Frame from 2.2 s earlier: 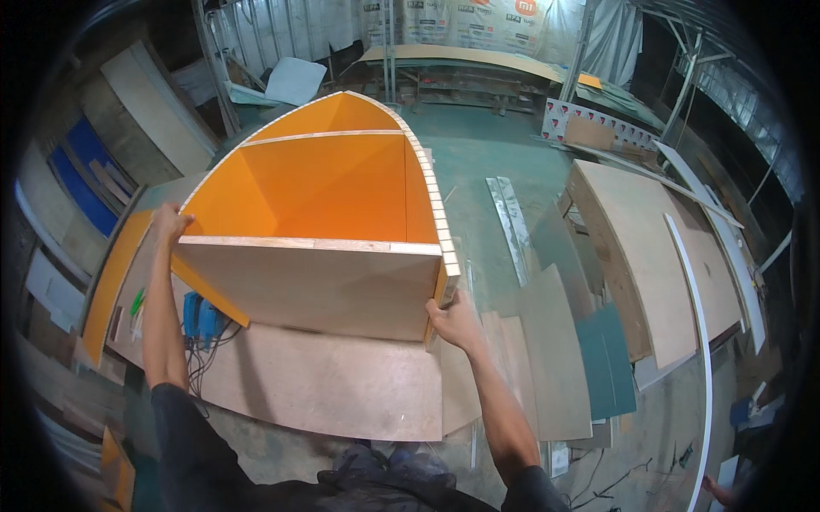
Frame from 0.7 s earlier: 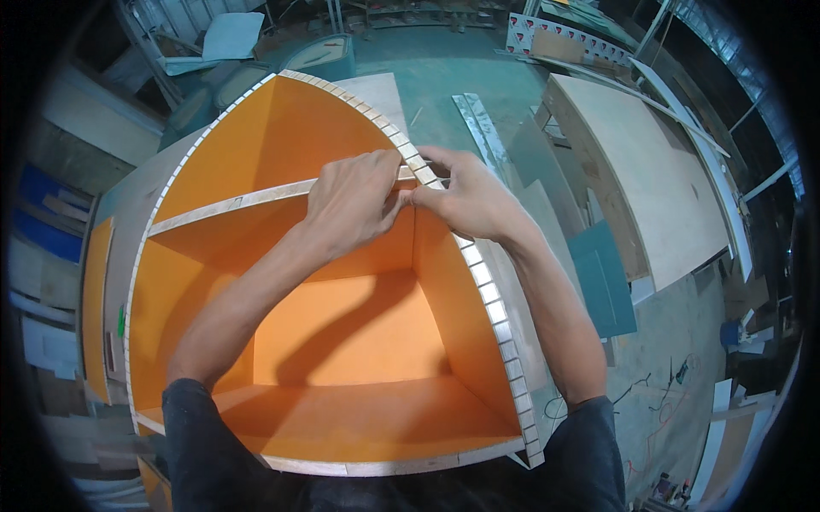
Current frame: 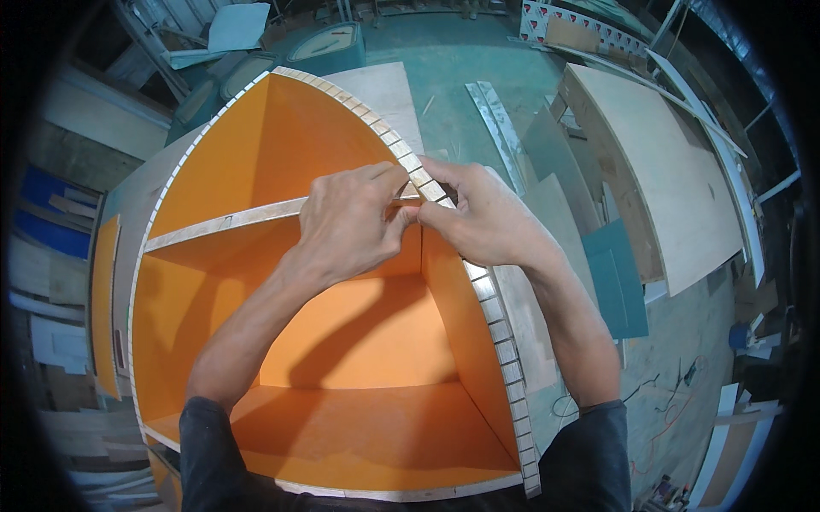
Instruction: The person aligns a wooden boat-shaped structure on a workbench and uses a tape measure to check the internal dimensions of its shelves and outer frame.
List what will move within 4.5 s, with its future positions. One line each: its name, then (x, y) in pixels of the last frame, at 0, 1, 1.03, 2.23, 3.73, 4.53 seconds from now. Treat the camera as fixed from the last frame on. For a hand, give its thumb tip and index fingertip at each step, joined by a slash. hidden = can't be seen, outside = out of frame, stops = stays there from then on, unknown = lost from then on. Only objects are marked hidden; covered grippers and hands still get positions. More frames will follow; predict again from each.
orange boat-shaped wooden shelf: (336, 282) (341, 283) (341, 283) (339, 283) (315, 303) (315, 303)
left hand: (405, 214)/(391, 198) (406, 209)/(395, 188) (405, 208)/(394, 188) (426, 210)/(392, 178) (305, 263)/(298, 175) (226, 436)/(231, 433)
right hand: (421, 205)/(406, 180) (418, 208)/(409, 187) (417, 208)/(408, 186) (400, 175)/(431, 178) (443, 348)/(443, 351) (389, 445)/(392, 442)

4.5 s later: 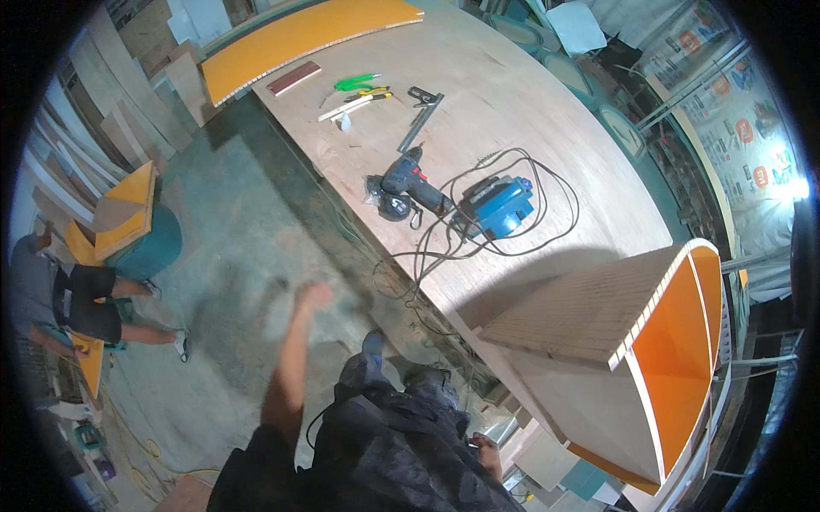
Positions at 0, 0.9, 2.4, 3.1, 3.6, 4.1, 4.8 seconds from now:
orange boat-shaped wooden shelf: (621, 358) (621, 358) (621, 358) (621, 358) (621, 358) (621, 358) (616, 333)
left hand: (326, 284)/(332, 287) (350, 289)/(348, 282) (391, 331)/(387, 335) (386, 328)/(381, 331) (396, 170)/(396, 169) (659, 454)/(654, 436) (643, 491)/(656, 469)
right hand: (477, 436)/(473, 434) (449, 434)/(446, 431) (435, 455)/(432, 449) (460, 453)/(456, 449) outside (656, 467)/(653, 464) (657, 413)/(668, 401)

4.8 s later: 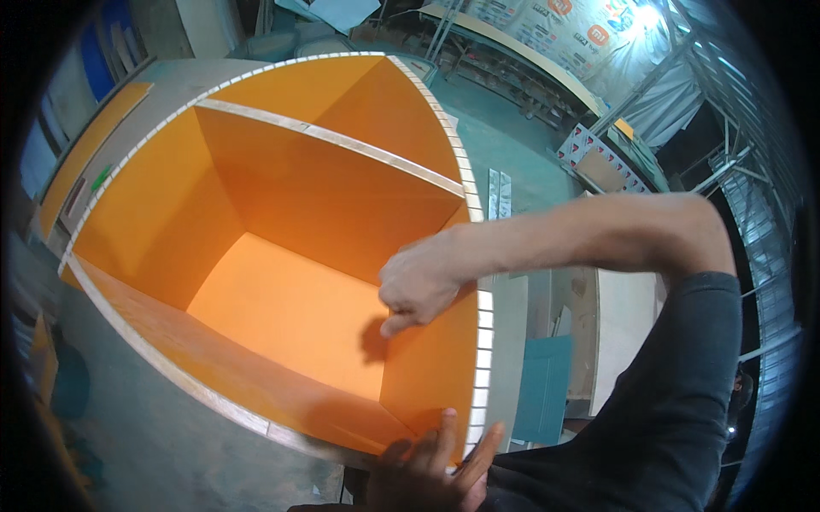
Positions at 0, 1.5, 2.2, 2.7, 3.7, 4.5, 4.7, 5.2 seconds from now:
orange boat-shaped wooden shelf: (301, 250) (305, 270) (302, 269) (299, 257) (278, 232) (257, 275) (253, 269) (280, 218)
left hand: (477, 477)/(475, 431) (488, 467)/(487, 441) (487, 468)/(485, 444) (479, 457)/(480, 435) (442, 444)/(422, 421) outside/(189, 497) (151, 484)/(119, 458) (61, 287)/(65, 280)
right hand: (390, 324)/(422, 293) (425, 362)/(432, 337) (422, 357)/(435, 341) (390, 296)/(423, 278) (456, 147)/(428, 117) (444, 270)/(422, 239) (437, 317)/(421, 286) (322, 416)/(290, 396)

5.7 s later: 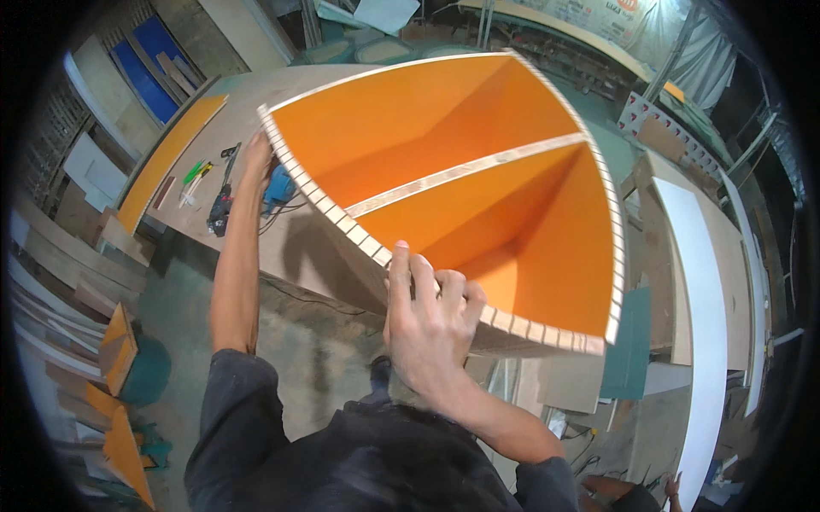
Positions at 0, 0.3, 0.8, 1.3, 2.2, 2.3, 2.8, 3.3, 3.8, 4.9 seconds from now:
orange boat-shaped wooden shelf: (461, 205) (455, 237) (448, 234) (452, 231) (452, 225) (453, 225) (454, 228) (452, 242) (454, 235) (463, 216)
left hand: (267, 128)/(279, 126) (295, 100)/(316, 103) (321, 149)/(301, 117) (321, 146)/(304, 121) (304, 192)/(315, 163) (311, 193)/(316, 167) (339, 208)/(317, 180) (343, 216)/(318, 186) (339, 193)/(320, 174) (233, 222)/(233, 221)
right hand: (404, 293)/(407, 250) (351, 377)/(358, 331) (502, 408)/(509, 379) (516, 388)/(513, 387) (499, 393)/(512, 395) (501, 390)/(512, 395) (518, 388)/(512, 393) (518, 406)/(512, 406) (518, 404)/(517, 402) (449, 285)/(464, 295)

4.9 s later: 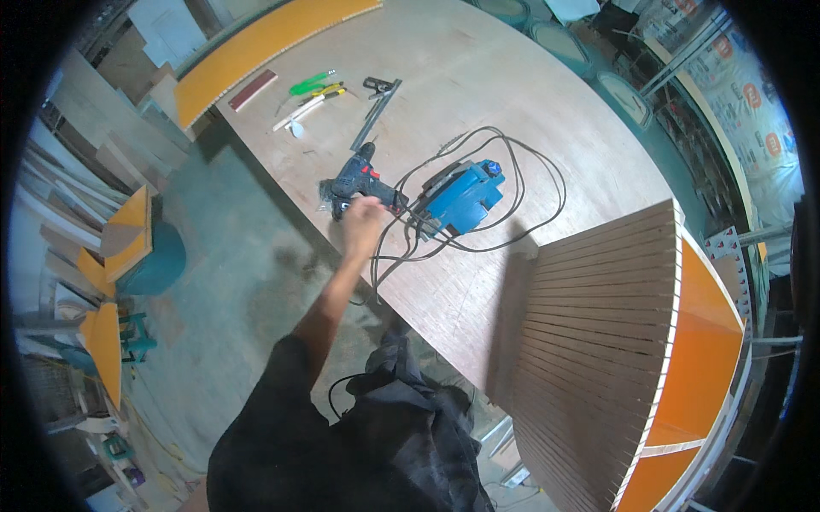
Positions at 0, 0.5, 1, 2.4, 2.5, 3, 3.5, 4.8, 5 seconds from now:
black tape measure: (342, 210) (340, 209) (530, 391) (657, 510) outside outside stops
left hand: (380, 207)/(379, 202) (346, 217)/(342, 192) (497, 413)/(534, 379) (727, 238)/(712, 235) (700, 203)/(688, 199) (691, 221)/(679, 214) (690, 221)/(675, 213) (687, 219)/(674, 210) (685, 214)/(671, 205)
right hand: outside (571, 465)/(581, 447) (481, 415)/(557, 353) outside/(632, 498) outside outside outside outside outside

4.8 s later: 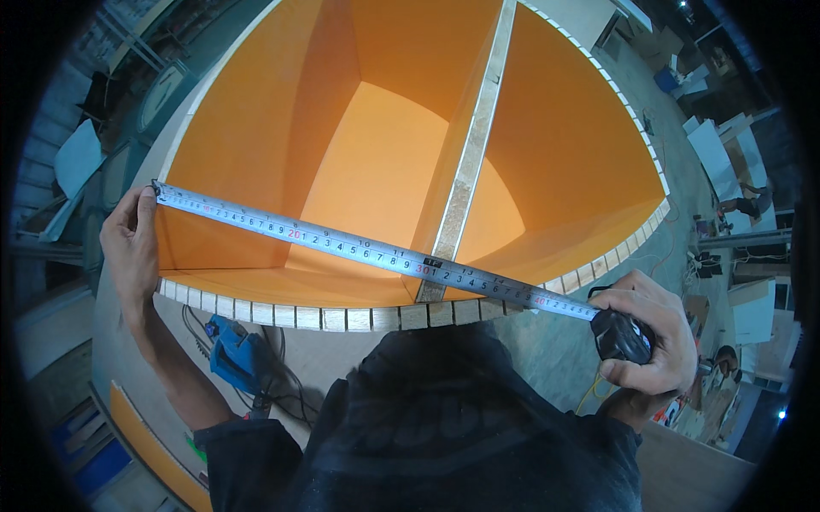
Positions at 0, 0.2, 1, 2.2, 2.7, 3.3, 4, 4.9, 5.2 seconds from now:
black tape measure: (621, 338) (621, 335) (621, 338) (624, 327) (621, 240) (622, 210) (598, 200) (575, 187) (609, 204)
right hand: (609, 376)/(602, 305) (609, 376)/(601, 305) (607, 378)/(601, 307) (614, 374)/(607, 301) (640, 319)/(631, 241) (629, 273)/(621, 200) stops

